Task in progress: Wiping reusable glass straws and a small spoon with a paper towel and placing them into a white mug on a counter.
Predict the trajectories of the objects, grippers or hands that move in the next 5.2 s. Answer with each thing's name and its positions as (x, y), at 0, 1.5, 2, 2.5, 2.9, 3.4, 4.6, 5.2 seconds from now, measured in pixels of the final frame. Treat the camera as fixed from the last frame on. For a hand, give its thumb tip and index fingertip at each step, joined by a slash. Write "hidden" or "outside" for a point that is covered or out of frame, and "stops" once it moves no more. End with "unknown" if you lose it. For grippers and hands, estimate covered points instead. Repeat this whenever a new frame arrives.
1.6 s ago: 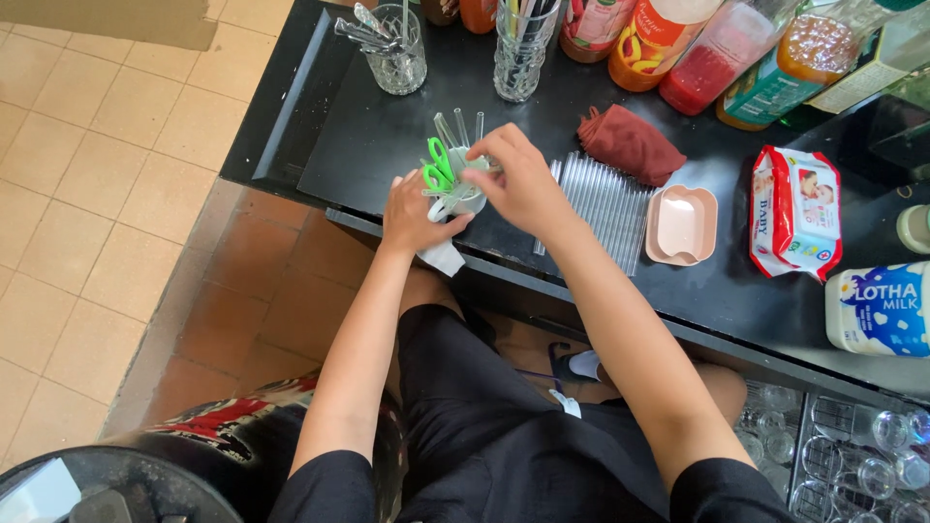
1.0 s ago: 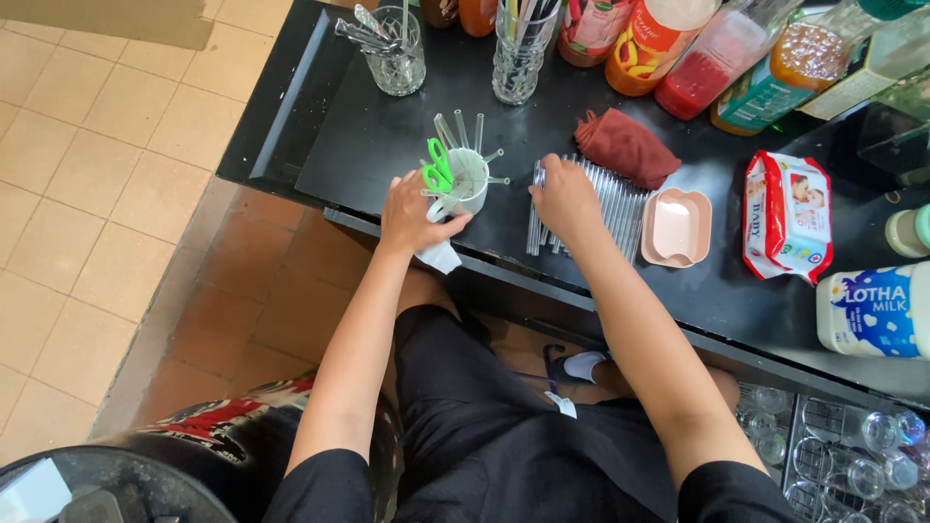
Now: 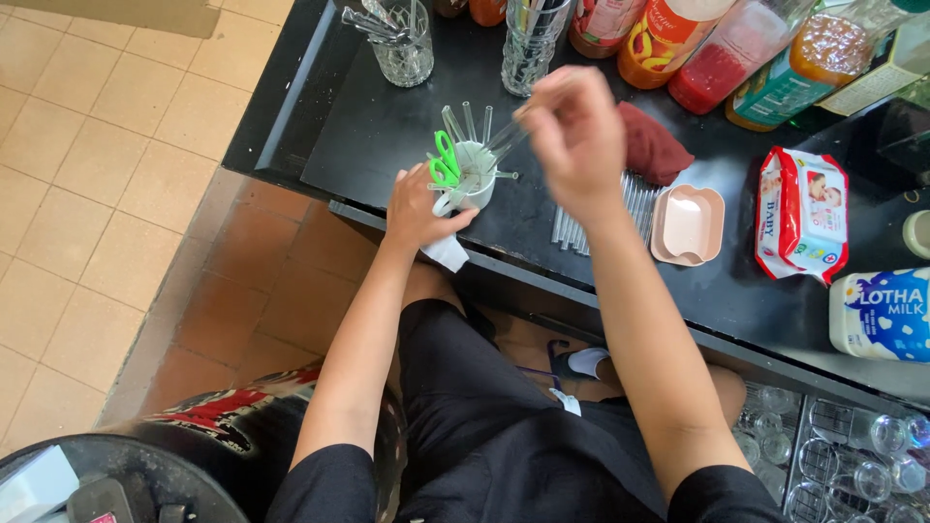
clear glass straws: hidden hidden (570, 166) (594, 118) (491, 162) (460, 175) hidden hidden
clear glass straws: hidden hidden hidden (571, 198) (571, 198) (571, 198) (568, 198) (557, 181)
right hand: (536, 109)/(547, 93) (543, 191)/(549, 149) (540, 188)/(552, 155) (616, 102)/(664, 68) (492, 155)/(501, 116) (470, 164)/(455, 136) (563, 199)/(584, 160) (557, 188)/(569, 153)

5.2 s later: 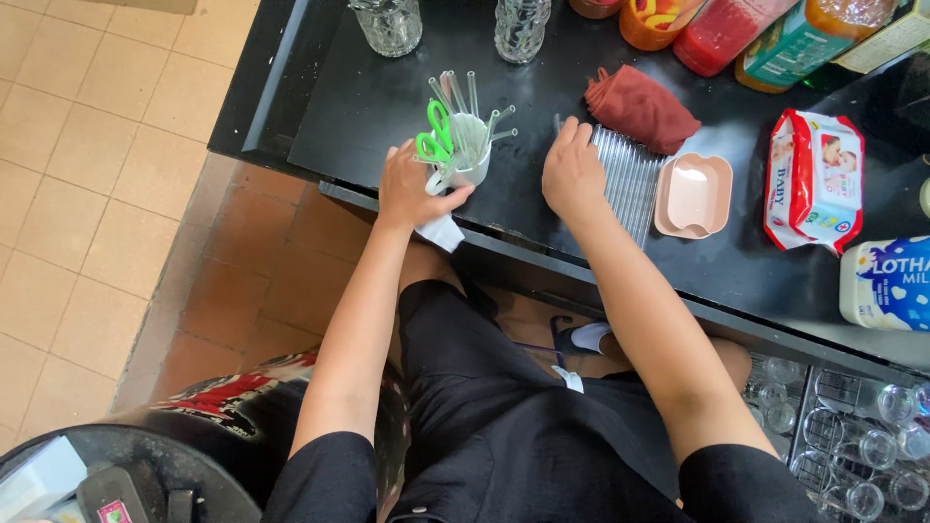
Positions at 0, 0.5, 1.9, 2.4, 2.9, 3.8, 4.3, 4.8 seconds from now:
clear glass straws: (559, 153) (596, 115) (465, 146) hidden hidden hidden hidden hidden
clear glass straw: hidden hidden hidden hidden (580, 173) (578, 142) (536, 97) (477, 136)
right hand: (560, 160)/(572, 122) (604, 69)/(599, 66) (463, 140)/(459, 115) (522, 122)/(506, 115) (576, 179)/(589, 143) (575, 105)/(563, 105) (540, 102)/(528, 98) (472, 149)/(473, 129)

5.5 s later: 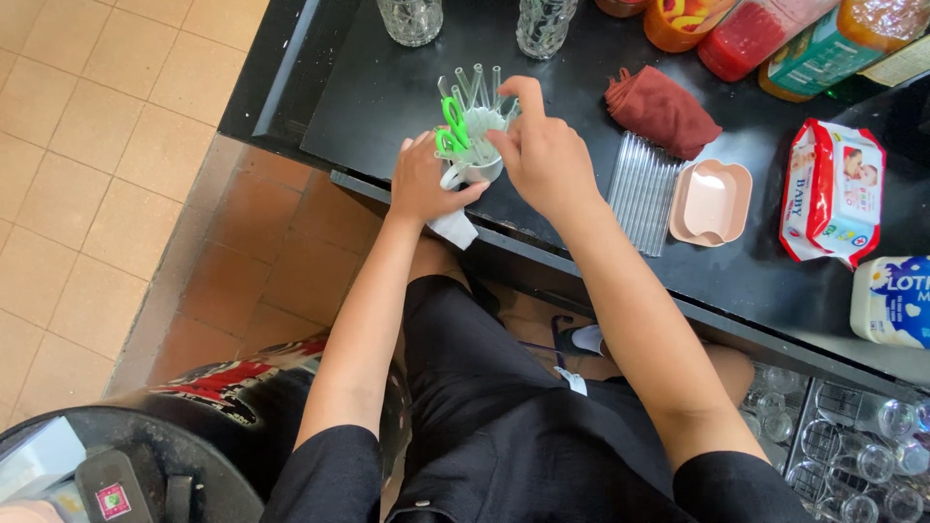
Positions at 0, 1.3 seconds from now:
clear glass straws: (618, 180) (591, 157)
right hand: (492, 132)/(509, 100) (593, 182)/(613, 127)

